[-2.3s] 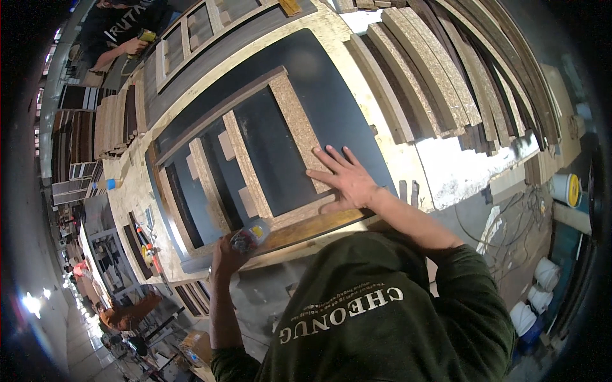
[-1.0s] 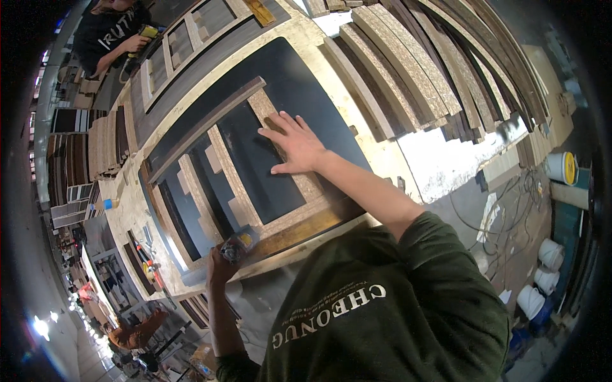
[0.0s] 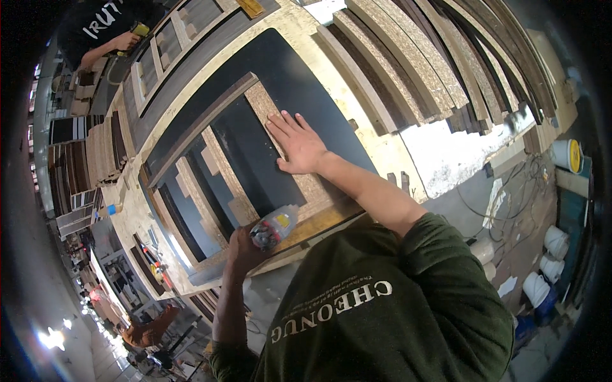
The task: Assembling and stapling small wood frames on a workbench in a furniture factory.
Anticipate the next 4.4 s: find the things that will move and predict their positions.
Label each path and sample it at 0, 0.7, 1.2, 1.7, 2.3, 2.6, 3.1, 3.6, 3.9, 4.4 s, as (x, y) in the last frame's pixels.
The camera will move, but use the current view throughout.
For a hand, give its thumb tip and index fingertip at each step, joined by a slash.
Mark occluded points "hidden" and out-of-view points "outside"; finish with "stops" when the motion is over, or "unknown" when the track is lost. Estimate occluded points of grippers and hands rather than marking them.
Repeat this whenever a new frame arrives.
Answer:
gray pneumatic staple gun: (273, 228) (284, 225) (282, 226) (291, 224) (295, 236) (261, 254) (185, 272) (186, 256) (192, 259) (193, 261)
wide particleboard slat: (282, 140) (279, 140) (279, 140) (279, 140) (281, 146) (285, 139) (296, 134) stops
left hand: (272, 241)/(264, 224) (285, 239)/(281, 219) (289, 236)/(280, 218) (296, 234)/(286, 217) (295, 250)/(287, 232) (269, 265)/(253, 251) (194, 275)/(192, 277) (194, 260)/(187, 259) (203, 261)/(195, 265) (201, 262)/(195, 266)
right hand: (281, 159)/(271, 123) (280, 160)/(269, 125) (279, 161)/(268, 125) (280, 161)/(268, 125) (281, 160)/(269, 124) (284, 158)/(273, 120) (304, 149)/(287, 112) (202, 157)/(189, 138) (185, 157)/(178, 141) (184, 163)/(180, 152)

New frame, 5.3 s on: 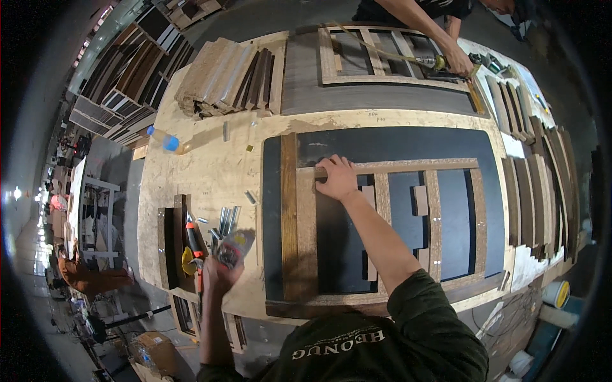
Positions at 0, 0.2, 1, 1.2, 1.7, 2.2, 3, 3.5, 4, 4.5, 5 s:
gray pneumatic staple gun: (232, 249) (252, 199) (279, 178) (278, 177) (284, 176) (286, 174) (307, 166) (350, 155) (354, 160) (358, 160) (362, 157)
left hand: (243, 260)/(236, 253) (256, 215)/(248, 207) (280, 191)/(276, 183) (278, 191)/(271, 184) (285, 189)/(282, 181) (290, 188)/(287, 178) (311, 182)/(310, 163) (352, 171)/(344, 166) (354, 172)/(346, 170) (356, 175)/(353, 167) (361, 174)/(356, 165)
right hand: (320, 183)/(321, 167) (318, 186)/(320, 168) (313, 193)/(319, 169) (312, 193)/(318, 169) (312, 192)/(317, 168) (312, 191)/(318, 167) (385, 190)/(389, 176) (382, 183)/(383, 163) stops

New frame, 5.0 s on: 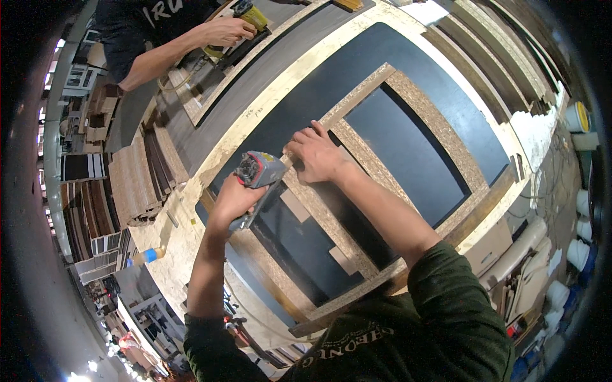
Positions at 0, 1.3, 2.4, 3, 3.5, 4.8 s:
gray pneumatic staple gun: (258, 172) (284, 231) (261, 160) (301, 224) (416, 214) (369, 323)
left hand: (267, 189)/(260, 182) (302, 245)/(280, 233) (274, 173)/(263, 167) (331, 237)/(321, 235) (410, 254)/(386, 240) (238, 286)/(235, 285)
right hand: (301, 170)/(288, 151) (333, 130)/(314, 105) (345, 127)/(335, 107) (373, 242)/(353, 221) (441, 260)/(416, 246) (377, 330)/(378, 325)

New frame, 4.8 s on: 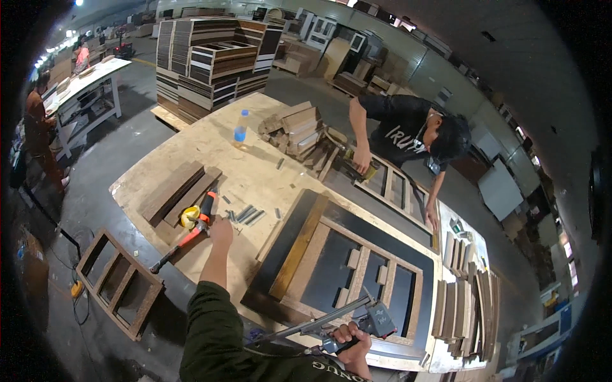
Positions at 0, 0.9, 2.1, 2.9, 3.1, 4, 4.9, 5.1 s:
gray pneumatic staple gun: (356, 325) (336, 312) (340, 318) (354, 316) (358, 313) (369, 312) stops
silver staple strip: (224, 219) (323, 308) hidden hidden hidden hidden hidden hidden
silver staple strip: hidden hidden (242, 231) (378, 303) (387, 306) (387, 307) (378, 309) (382, 308)
left hand: (226, 227)/(224, 224) (320, 314)/(323, 304) (242, 236)/(241, 233) (373, 303)/(377, 300) (383, 306)/(386, 303) (384, 309)/(386, 305) (378, 311)/(377, 306) (380, 311)/(381, 306)
right hand: (358, 332)/(352, 334) (346, 325)/(336, 332) (370, 312)/(362, 321) (376, 322)/(366, 326) (379, 321)/(369, 325) stops

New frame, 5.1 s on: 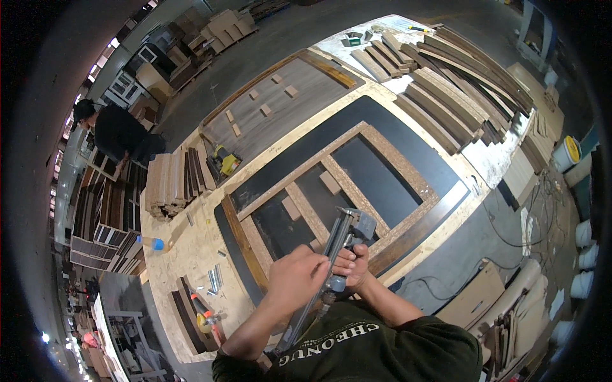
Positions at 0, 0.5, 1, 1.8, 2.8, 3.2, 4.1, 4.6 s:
gray pneumatic staple gun: (339, 248) (346, 248) (339, 248) (303, 258) (322, 287) (320, 270) (215, 215) (203, 267)
left hand: (327, 266)/(323, 259) (286, 288)/(285, 278) (263, 329)/(283, 312) (240, 299)/(247, 282) (343, 297)/(314, 292) (328, 282)/(335, 289) (219, 222)/(207, 203) (208, 280)/(192, 266)
right hand: (360, 245)/(357, 257) (371, 233)/(367, 247) (364, 232)/(362, 247) (319, 260)/(323, 272) (347, 323)/(338, 315) (394, 241)/(382, 231) (307, 189)/(298, 170) (270, 205)/(262, 192)

